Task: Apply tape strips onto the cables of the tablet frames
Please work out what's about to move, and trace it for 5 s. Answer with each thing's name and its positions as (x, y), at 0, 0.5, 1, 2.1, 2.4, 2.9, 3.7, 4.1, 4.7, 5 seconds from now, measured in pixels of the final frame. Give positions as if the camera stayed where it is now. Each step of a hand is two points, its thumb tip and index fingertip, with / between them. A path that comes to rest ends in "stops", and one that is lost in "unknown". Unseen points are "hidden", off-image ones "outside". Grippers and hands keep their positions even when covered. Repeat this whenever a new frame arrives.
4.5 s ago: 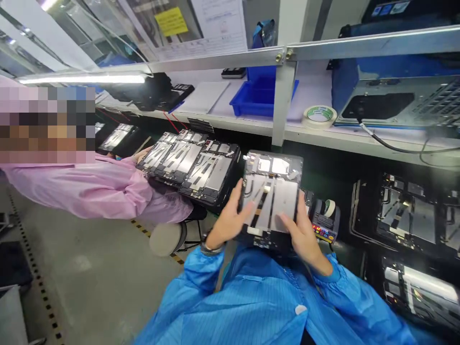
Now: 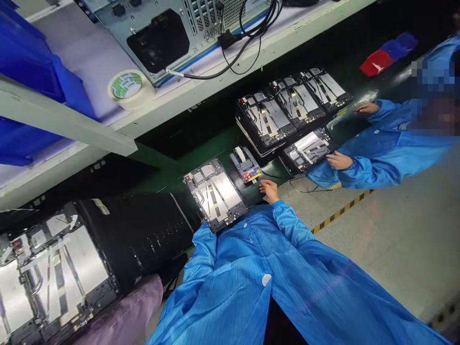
small white tape strip: hidden (255, 183) (254, 183) (224, 160) (212, 164) stops
small white tape strip: hidden hidden (259, 180) (237, 138) (211, 134) (212, 140) (202, 146) (204, 140) (254, 172) (235, 173)
right hand: (261, 181)/(261, 182) (257, 182)/(258, 183) (254, 183)/(260, 183) (230, 163)/(239, 144) (220, 165)/(213, 138) (225, 164)/(215, 143) (218, 171)/(206, 152) (220, 169)/(209, 143) (253, 174)/(258, 173) (234, 177)/(238, 175)

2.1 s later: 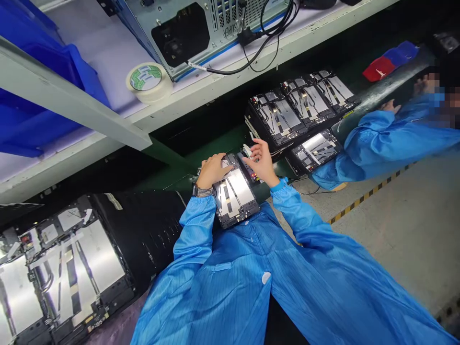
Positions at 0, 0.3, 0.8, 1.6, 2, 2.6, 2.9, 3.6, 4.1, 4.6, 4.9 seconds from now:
small white tape strip: (241, 156) (228, 160) (222, 160) (222, 161) (223, 162) (223, 163) (223, 163) hidden hidden hidden hidden
small white tape strip: (252, 135) (225, 130) (226, 137) (214, 143) (216, 138) (265, 169) (249, 170) (193, 169) (193, 169) (204, 177) (205, 180)
left hand: (233, 166)/(227, 155) (233, 166)/(226, 157) (230, 166)/(226, 158) (230, 167)/(226, 159) (231, 167)/(226, 159) (233, 168)/(225, 158) (199, 163)/(197, 158) (206, 180)/(199, 173) (206, 179)/(199, 174) (207, 179)/(198, 173) (206, 179)/(195, 170)
right hand: (244, 160)/(253, 141) (233, 163)/(227, 135) (238, 161)/(228, 140) (229, 169)/(217, 149) (231, 166)/(220, 140) (266, 172)/(269, 171) (249, 173)/(252, 171) (212, 173)/(198, 168) (210, 173)/(196, 169) (208, 181)/(203, 174) (212, 182)/(207, 179)

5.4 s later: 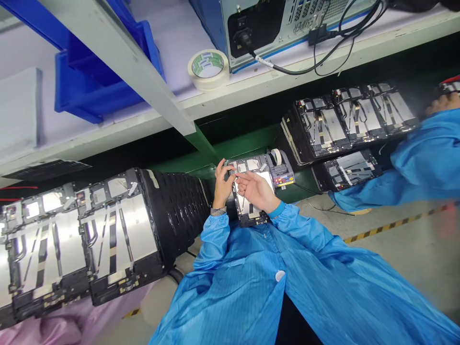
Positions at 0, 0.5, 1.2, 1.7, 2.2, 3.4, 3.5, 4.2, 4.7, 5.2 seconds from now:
black and silver tablet frame: (253, 191) (254, 191) (254, 191) (254, 190) (235, 190) (217, 189) (217, 188) (202, 203) (211, 196) (203, 197)
left hand: (234, 176)/(236, 171) (233, 175)/(236, 171) (235, 173)/(234, 170) (235, 185)/(226, 173) (222, 201)/(210, 187) (215, 224)/(209, 211) (215, 225)/(209, 211) (208, 236)/(203, 226) (215, 221)/(214, 215) (217, 224)/(214, 215)
right hand: (246, 170)/(239, 174) (246, 180)/(236, 176) (265, 171)/(258, 168) (273, 188)/(271, 180) (256, 198)/(257, 177) (243, 201)/(242, 181) (243, 201)/(242, 181) (287, 163)/(286, 160) (283, 173)/(282, 170) (284, 177)/(284, 174)

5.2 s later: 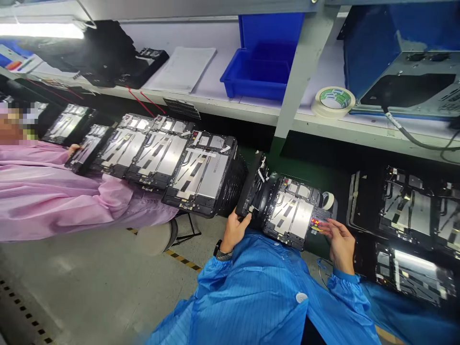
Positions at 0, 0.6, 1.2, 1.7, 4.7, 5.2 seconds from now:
black and silver tablet frame: (253, 187) (200, 179) (148, 150) (157, 151) hidden hidden
left hand: (252, 214)/(251, 206) (154, 217)/(156, 205) (123, 170)/(126, 166) (128, 173)/(117, 169) unknown
right hand: (328, 223)/(328, 220) (321, 216)/(320, 214) (322, 220)/(321, 218) (318, 218)/(319, 215) (317, 233)/(315, 235) (315, 231)/(317, 236)

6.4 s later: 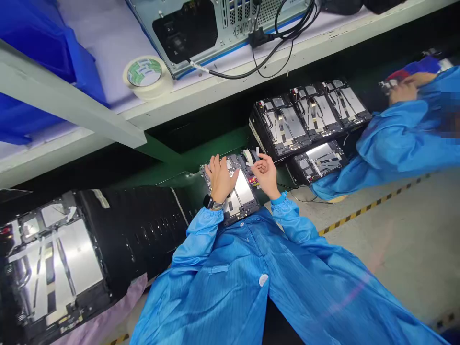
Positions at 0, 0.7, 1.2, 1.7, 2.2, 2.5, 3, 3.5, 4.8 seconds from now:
small white tape strip: (249, 170) (235, 158) (232, 161) (228, 162) stops
small white tape strip: (257, 151) (241, 133) (239, 132) (229, 131) (223, 139) (223, 142) (223, 142) (222, 142) (233, 143)
right hand: (252, 165)/(258, 155) (236, 161)/(242, 136) (237, 161)/(240, 134) (236, 163)/(231, 133) (237, 162)/(226, 142) (237, 164)/(225, 146) (237, 165)/(226, 145) (235, 167)/(225, 146) (237, 164)/(235, 147)

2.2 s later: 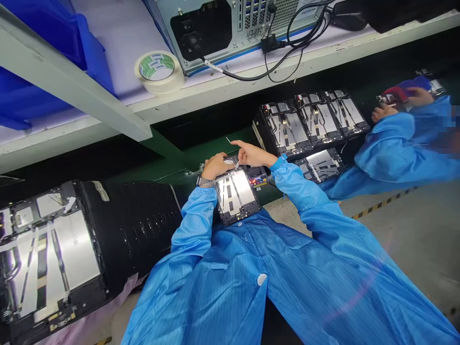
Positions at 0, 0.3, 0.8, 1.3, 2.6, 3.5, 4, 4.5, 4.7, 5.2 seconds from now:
small white tape strip: (228, 140) (227, 142) (228, 143) (227, 142) (237, 144) (233, 161) (203, 159) (196, 159) (198, 162) (201, 161)
left hand: (235, 165)/(228, 157) (236, 165)/(228, 157) (236, 166)/(229, 157) (236, 166)/(229, 157) (238, 165)/(230, 158) (207, 168)/(204, 160) (210, 180)/(205, 172) (211, 177)/(206, 173) stops
right hand: (240, 163)/(230, 143) (240, 165)/(229, 146) (240, 166)/(230, 146) (238, 167)/(229, 146) (239, 165)/(238, 149) (238, 177)/(235, 162) (218, 173)/(206, 162) (215, 170)/(200, 162) (215, 171)/(201, 164) (217, 172)/(205, 164)

